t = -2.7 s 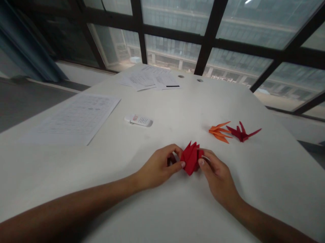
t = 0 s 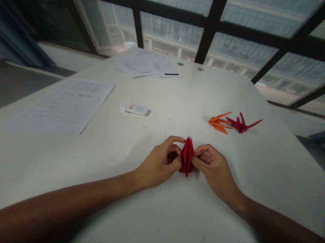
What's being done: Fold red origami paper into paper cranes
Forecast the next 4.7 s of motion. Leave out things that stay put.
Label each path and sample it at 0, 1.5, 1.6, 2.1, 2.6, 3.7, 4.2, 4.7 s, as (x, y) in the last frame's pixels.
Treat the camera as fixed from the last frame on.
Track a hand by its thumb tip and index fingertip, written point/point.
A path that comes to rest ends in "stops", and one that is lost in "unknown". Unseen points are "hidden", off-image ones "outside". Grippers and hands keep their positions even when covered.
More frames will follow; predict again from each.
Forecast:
red origami paper: (187, 157) (189, 156) (188, 156) (186, 154) (181, 154) (186, 159) (197, 150) (187, 156)
left hand: (183, 161)/(186, 145) (187, 160)/(181, 145) (189, 160)/(181, 146) (186, 151)/(181, 145) (172, 143)/(171, 133) (182, 152)/(182, 132) (183, 155)/(183, 156) (190, 157)/(186, 162)
right hand: (190, 157)/(196, 156) (186, 165)/(187, 157) (187, 162)/(187, 160) (193, 159)/(195, 143) (196, 168)/(198, 168) (193, 156)/(195, 140) (206, 144)/(206, 143) (200, 146)/(205, 149)

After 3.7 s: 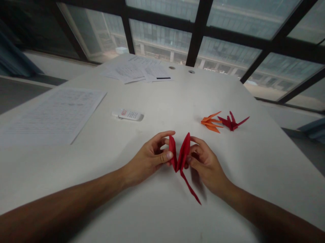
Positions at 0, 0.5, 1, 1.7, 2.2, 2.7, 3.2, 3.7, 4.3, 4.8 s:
red origami paper: (180, 161) (189, 151) (180, 157) (180, 158) (181, 159) (179, 159) (182, 158) (181, 158) (181, 159) (181, 162)
left hand: (174, 154)/(174, 134) (177, 157)/(176, 158) (182, 158)/(179, 164) (182, 159)/(182, 163) (181, 160)/(177, 159) (178, 158)/(174, 146) (180, 159)/(179, 143) (182, 159)/(179, 155) (178, 152)/(178, 140) (183, 164)/(177, 164)
right hand: (186, 157)/(188, 141) (198, 144)/(198, 143) (192, 147)/(196, 149) (183, 159)/(180, 161) (180, 166)/(182, 166) (180, 167)/(186, 159) (184, 162)/(188, 153) (188, 158)/(186, 144) (187, 158)/(191, 156) (184, 165)/(187, 158)

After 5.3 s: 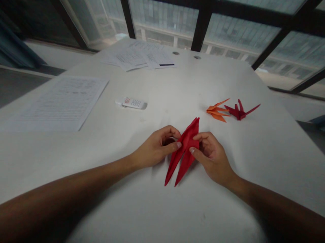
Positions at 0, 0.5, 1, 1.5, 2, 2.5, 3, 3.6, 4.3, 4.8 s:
red origami paper: (186, 147) (188, 148) (187, 149) (187, 149) (186, 146) (187, 149) (189, 147) (186, 140) (184, 152) (186, 156)
left hand: (184, 145)/(180, 140) (185, 149)/(177, 144) (186, 155)/(181, 146) (185, 152)/(183, 146) (184, 141)/(177, 146) (183, 147)/(190, 136) (189, 156)/(182, 143) (180, 152)/(182, 137) (182, 148)/(179, 140) (180, 150)/(178, 149)
right hand: (191, 148)/(194, 141) (192, 147)/(196, 140) (191, 149)/(194, 142) (191, 148)/(194, 142) (193, 145)/(198, 136) (187, 148)/(185, 147) (192, 147)/(197, 147) (187, 150)/(190, 146) (186, 152)/(190, 148) (188, 149)/(188, 149)

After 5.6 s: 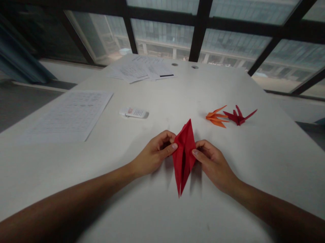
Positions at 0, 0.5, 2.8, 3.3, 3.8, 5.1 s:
red origami paper: (184, 154) (187, 151) (181, 151) (181, 151) (180, 151) (186, 162)
left hand: (179, 145)/(176, 145) (178, 149)/(178, 151) (182, 152)/(175, 139) (182, 151)/(175, 138) (180, 151)/(174, 136) (180, 141)/(182, 144)
right hand: (192, 150)/(193, 152) (200, 150)/(199, 151) unknown

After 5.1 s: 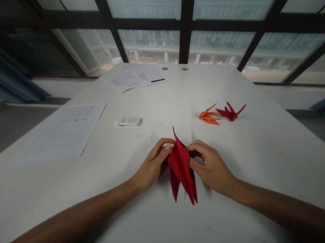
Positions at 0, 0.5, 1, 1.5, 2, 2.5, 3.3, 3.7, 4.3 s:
red origami paper: (181, 165) (179, 158) (180, 157) (182, 160) (181, 167) (184, 157) (183, 157) (185, 169) (188, 165)
left hand: (173, 145)/(176, 147) (182, 163)/(173, 135) (179, 157)/(175, 137) (175, 159)/(181, 151) (186, 161)/(175, 157) (173, 152)/(171, 154) (166, 142)/(168, 140) (160, 147)/(172, 137) (179, 178)/(180, 169)
right hand: (187, 159)/(182, 157) (188, 156)/(185, 149) (190, 153)/(188, 148) (186, 156)/(194, 159) (189, 157)/(197, 165) (196, 146)/(203, 153) (204, 145)/(200, 140) (201, 152)/(193, 140) (200, 144)/(194, 139)

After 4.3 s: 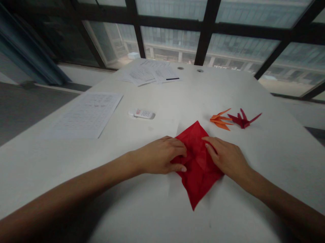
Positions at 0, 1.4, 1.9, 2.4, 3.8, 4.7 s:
red origami paper: (196, 162) (197, 142) (194, 142) (196, 139) (196, 139) (197, 132)
left hand: (186, 172)/(187, 164) (173, 133)/(178, 118) (172, 138)/(177, 120) (174, 141)/(180, 138) (163, 152)/(186, 135) (174, 142)/(180, 122)
right hand: (209, 145)/(202, 139) (214, 137)/(210, 130) (202, 146)/(196, 136) (196, 147)/(187, 131) (222, 155)/(213, 138) (221, 146)/(214, 143)

